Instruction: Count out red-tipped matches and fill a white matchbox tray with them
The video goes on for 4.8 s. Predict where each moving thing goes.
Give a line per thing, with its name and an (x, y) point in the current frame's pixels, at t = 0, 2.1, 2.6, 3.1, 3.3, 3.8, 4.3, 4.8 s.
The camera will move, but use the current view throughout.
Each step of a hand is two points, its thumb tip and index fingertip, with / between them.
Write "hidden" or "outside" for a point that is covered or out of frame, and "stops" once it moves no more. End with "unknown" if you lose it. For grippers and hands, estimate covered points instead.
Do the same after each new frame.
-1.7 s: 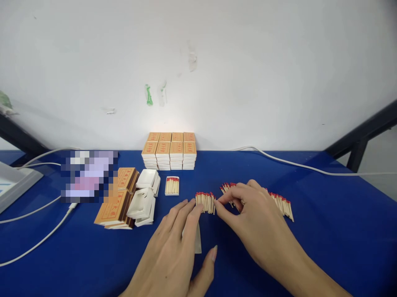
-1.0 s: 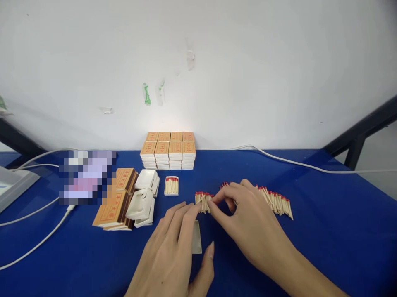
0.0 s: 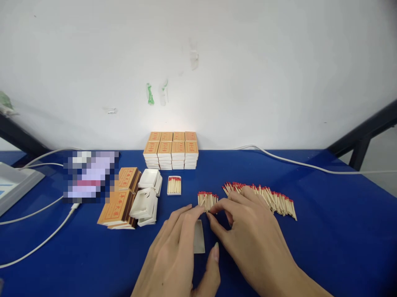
small pinch of red-tipped matches: hidden hidden hidden hidden hidden (224, 193) (224, 196) (215, 193)
right hand: (216, 210)/(215, 219) (224, 195)/(208, 191) (232, 193)/(225, 201) (235, 189)/(227, 194) (233, 188)/(233, 192) (230, 190)/(232, 197) (230, 193)/(233, 202) (216, 192)/(222, 204)

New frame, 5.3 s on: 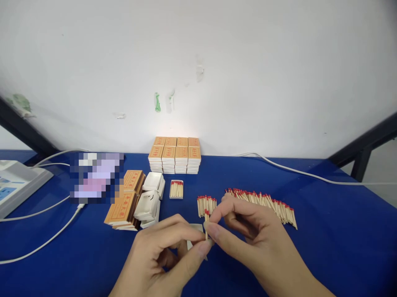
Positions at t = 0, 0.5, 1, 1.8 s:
left hand: (210, 239)/(210, 253) (215, 247)/(215, 256) (217, 251)/(212, 258) (216, 246)/(207, 257)

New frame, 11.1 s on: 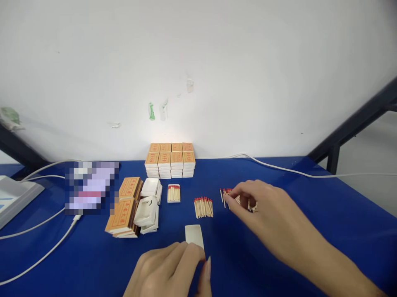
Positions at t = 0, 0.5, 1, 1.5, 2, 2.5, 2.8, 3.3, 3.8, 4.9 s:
single red-tipped match: (221, 196) (221, 196) (221, 196) (221, 196) (221, 196) (221, 196) (218, 203) (213, 204) (213, 204) hidden
single red-tipped match: hidden hidden (224, 201) (224, 201) (224, 201) (224, 201) (224, 192) (219, 199) (216, 204) (214, 207)
right hand: (228, 194)/(233, 204) (196, 202)/(213, 205) (225, 180)/(229, 187) (230, 194)/(229, 199) (234, 196)/(240, 205) (232, 196)/(236, 205) (224, 188)/(229, 197) (218, 192)/(222, 202) (219, 199)/(221, 203) (219, 198)/(219, 208)

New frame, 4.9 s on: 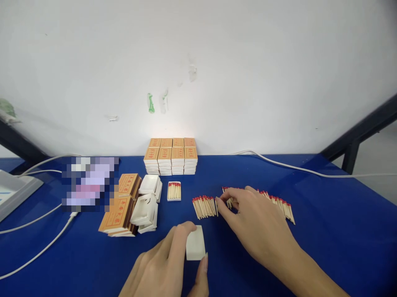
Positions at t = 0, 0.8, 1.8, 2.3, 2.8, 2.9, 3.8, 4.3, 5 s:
white matchbox tray: (195, 243) (195, 243) (198, 255) (200, 261) (200, 264) (200, 264) (204, 253) stops
left hand: (190, 254)/(198, 231) (190, 255)/(193, 222) unknown
right hand: (221, 197)/(221, 207) (193, 204)/(219, 208) (201, 210)/(199, 211) (203, 212)/(202, 217) (203, 218)/(196, 210) (202, 218)/(195, 208) (211, 210)/(209, 221) (213, 208)/(212, 223) (207, 205)/(210, 215)

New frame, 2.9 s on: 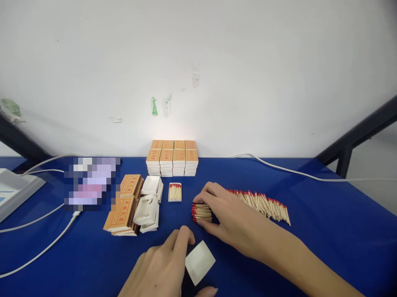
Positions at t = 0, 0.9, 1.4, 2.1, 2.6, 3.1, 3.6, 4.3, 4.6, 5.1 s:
white matchbox tray: (200, 263) (203, 253) (203, 253) (202, 253) (202, 252) (200, 254) (199, 255) (203, 249) (202, 246) (205, 244)
bunch of red-tipped matches: (202, 213) (201, 211) (200, 208) (200, 207) (205, 218) (200, 249) (198, 252) (203, 249) (202, 246) (205, 244)
left hand: (195, 287)/(192, 254) (190, 266)/(196, 256) (190, 266)/(196, 258) (191, 269)/(196, 260) (190, 268)/(192, 249) (190, 263)/(184, 257) (193, 260)/(186, 256) (192, 260)/(196, 245) (192, 253)/(197, 238) (195, 248)/(207, 237)
right hand: (202, 218)/(195, 209) (211, 211)/(209, 222) (212, 209)/(211, 224) (206, 206)/(209, 216) (206, 218)/(210, 227) (201, 255)/(208, 267) (207, 263)/(216, 274) (209, 253)/(206, 246) (205, 251)/(208, 252) (209, 220)/(209, 226)

